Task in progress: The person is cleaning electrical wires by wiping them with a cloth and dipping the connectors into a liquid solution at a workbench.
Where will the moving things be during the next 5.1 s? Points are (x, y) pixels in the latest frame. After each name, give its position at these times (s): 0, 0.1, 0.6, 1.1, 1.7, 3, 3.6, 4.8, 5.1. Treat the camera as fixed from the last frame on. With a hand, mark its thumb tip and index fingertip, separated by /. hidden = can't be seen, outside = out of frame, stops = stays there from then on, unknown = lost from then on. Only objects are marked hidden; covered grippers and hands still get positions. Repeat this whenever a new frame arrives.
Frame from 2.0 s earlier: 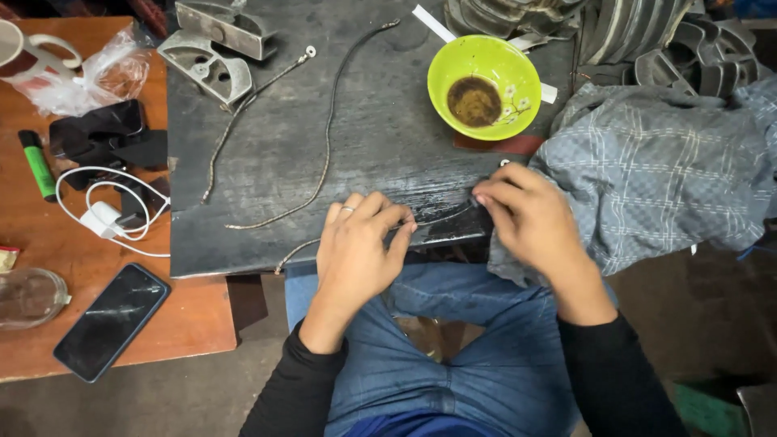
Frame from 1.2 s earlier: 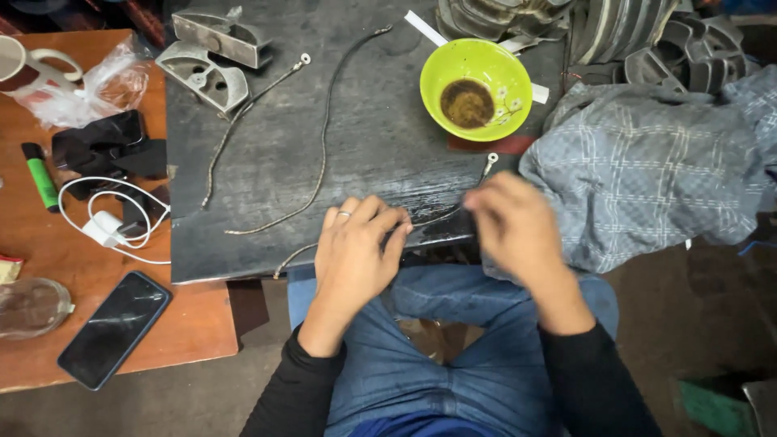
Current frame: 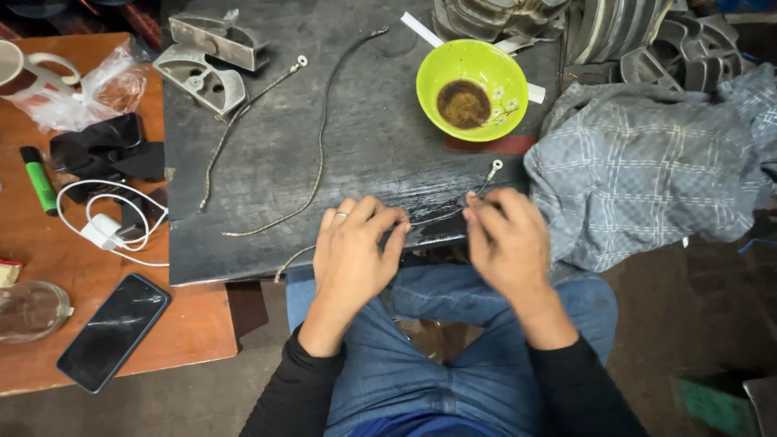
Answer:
small dark gray sandpaper piece: (466, 200) (459, 216) (468, 218) (469, 215) (470, 218) hidden (465, 202) (463, 218) (461, 234)
right hand: (467, 211)/(468, 203) (441, 229)/(443, 217) (405, 269)/(427, 218) (418, 264)/(434, 221) (427, 269)/(431, 222) (402, 279)/(416, 222) (449, 243)/(461, 196) (454, 243)/(459, 200) (415, 280)/(416, 229)

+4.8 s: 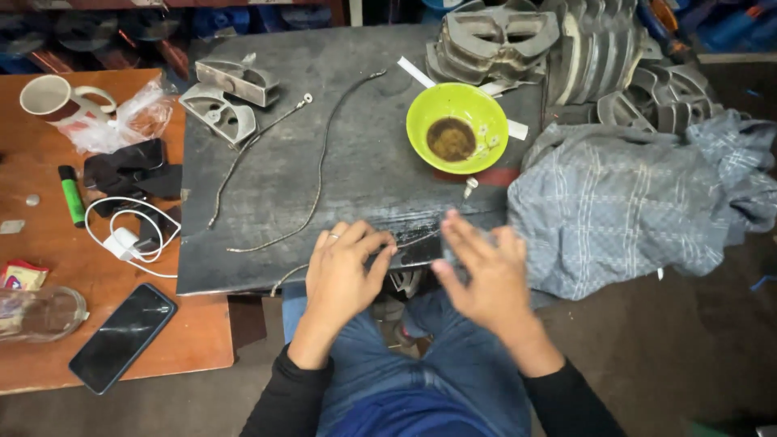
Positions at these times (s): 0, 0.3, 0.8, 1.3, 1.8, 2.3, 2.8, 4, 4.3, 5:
braided wire with ring terminal: (399, 245) (399, 247) (402, 247) (400, 248) (400, 251) (402, 262) (396, 253) stops
small dark gray sandpaper piece: (447, 243) (444, 258) (453, 254) (450, 252) (446, 249) (461, 232) (456, 234) hidden hidden hidden
right hand: (438, 266)/(443, 226) (400, 299)/(403, 251) (411, 292)/(412, 243) (412, 281)/(418, 228) (417, 290)/(409, 248) (452, 246)/(455, 220) (449, 245)/(449, 246) (440, 247)/(439, 248) (406, 250)/(403, 253) (421, 251)/(416, 254)

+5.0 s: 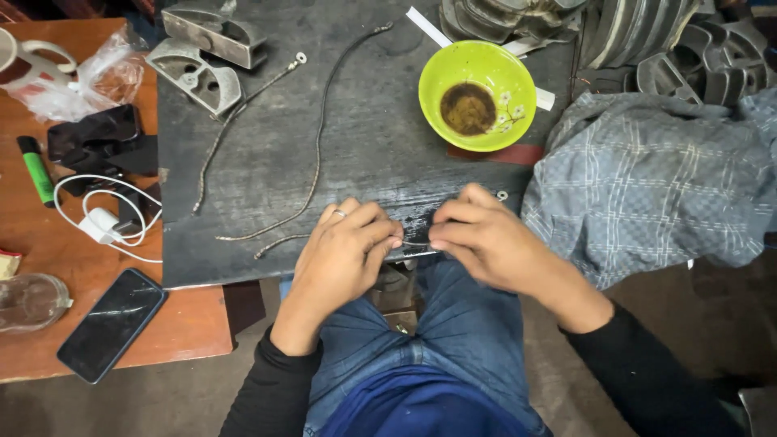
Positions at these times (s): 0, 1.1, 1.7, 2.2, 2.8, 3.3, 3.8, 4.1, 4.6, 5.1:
braided wire with ring terminal: (406, 243) (405, 244) (406, 243) (406, 242) (407, 242) (405, 241) (407, 241) (406, 241) (396, 239) (379, 238)
left hand: (395, 242)/(399, 241) (396, 243)/(398, 242) (397, 242)/(399, 241) (398, 243)/(400, 240) (398, 242)/(399, 241) (397, 242)/(398, 243) (399, 242)/(400, 241) (398, 242)/(399, 241) (387, 242)/(390, 239) (366, 246)/(370, 241)
right hand: (433, 241)/(428, 245) (413, 246)/(411, 241) (424, 246)/(423, 242) (433, 242)/(431, 239) (427, 242)/(428, 241) (413, 241)/(413, 244) (416, 241)/(416, 238) (415, 241)/(413, 239) (407, 242)/(406, 240) (392, 240)/(392, 238)

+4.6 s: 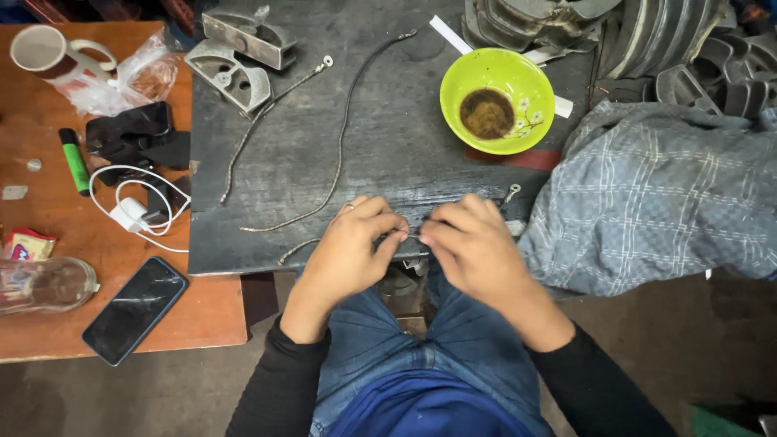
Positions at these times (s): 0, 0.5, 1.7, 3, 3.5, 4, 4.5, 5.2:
braided wire with ring terminal: (412, 235) (395, 234) (396, 232) (398, 230) (438, 230) (440, 236) (444, 235) (448, 235)
left hand: (402, 238)/(405, 235) (382, 241)/(385, 236) (382, 238)/(387, 234) (382, 236)/(388, 230) (428, 233)/(433, 229) (436, 242)/(435, 235) (439, 238)/(440, 239) (441, 237)/(443, 235)
right hand: (422, 238)/(421, 236) (408, 235)/(407, 233) (427, 235)/(425, 235) (481, 218)/(478, 217) (451, 232)/(450, 225) (457, 236)/(456, 238) (460, 237)/(452, 238) (489, 223)/(483, 223)

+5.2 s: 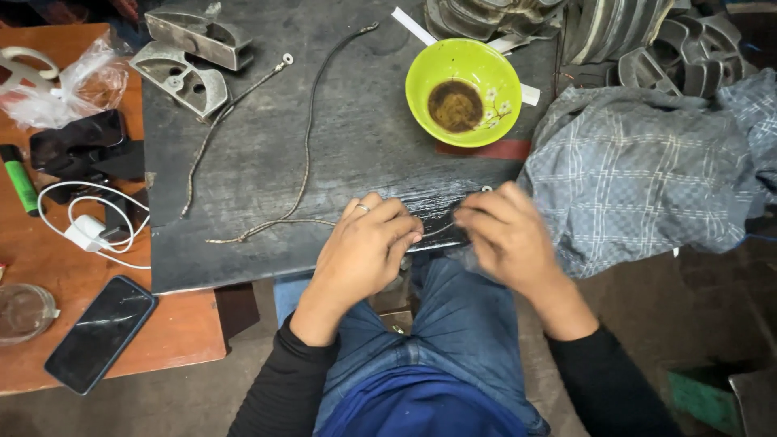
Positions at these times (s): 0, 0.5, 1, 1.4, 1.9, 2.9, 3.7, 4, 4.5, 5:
braided wire with ring terminal: (424, 235) (424, 235) (425, 235) (427, 234) (429, 235) (451, 229) stops
small dark gray sandpaper piece: hidden hidden hidden hidden (523, 200) (486, 209) (500, 217) (522, 216) (493, 210) hidden
left hand: (416, 238)/(418, 236) (417, 237)/(419, 235) (417, 239)/(417, 236) (418, 238)/(421, 234) (417, 238)/(423, 234) (442, 237)/(446, 235) stops
right hand: (464, 221)/(457, 221) (440, 236)/(432, 238) (442, 235)/(436, 238) (446, 236)/(436, 237) (522, 197)/(516, 198) (485, 213)/(478, 215) (485, 220)/(477, 222) (508, 207)/(505, 200) (489, 211)/(484, 210) (482, 216)/(475, 217)

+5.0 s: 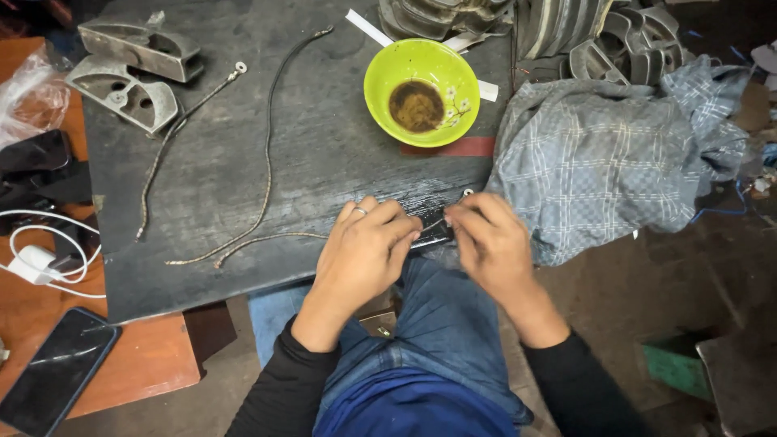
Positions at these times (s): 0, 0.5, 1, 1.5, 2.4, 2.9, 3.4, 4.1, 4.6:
braided wire with ring terminal: (424, 229) (423, 231) (424, 230) (424, 233) (372, 237) stops
left hand: (414, 237)/(418, 235) (415, 240)/(415, 239) (415, 238)/(419, 234) (416, 238)/(420, 232) (363, 237)/(365, 236) stops
right hand: (451, 214)/(444, 217) (434, 229)/(427, 236) (453, 214)/(448, 220) (434, 228)/(428, 233) (434, 216)/(431, 223) (416, 241)/(411, 246) (412, 237)/(414, 242) (424, 238)/(424, 238) (387, 248)/(384, 243)

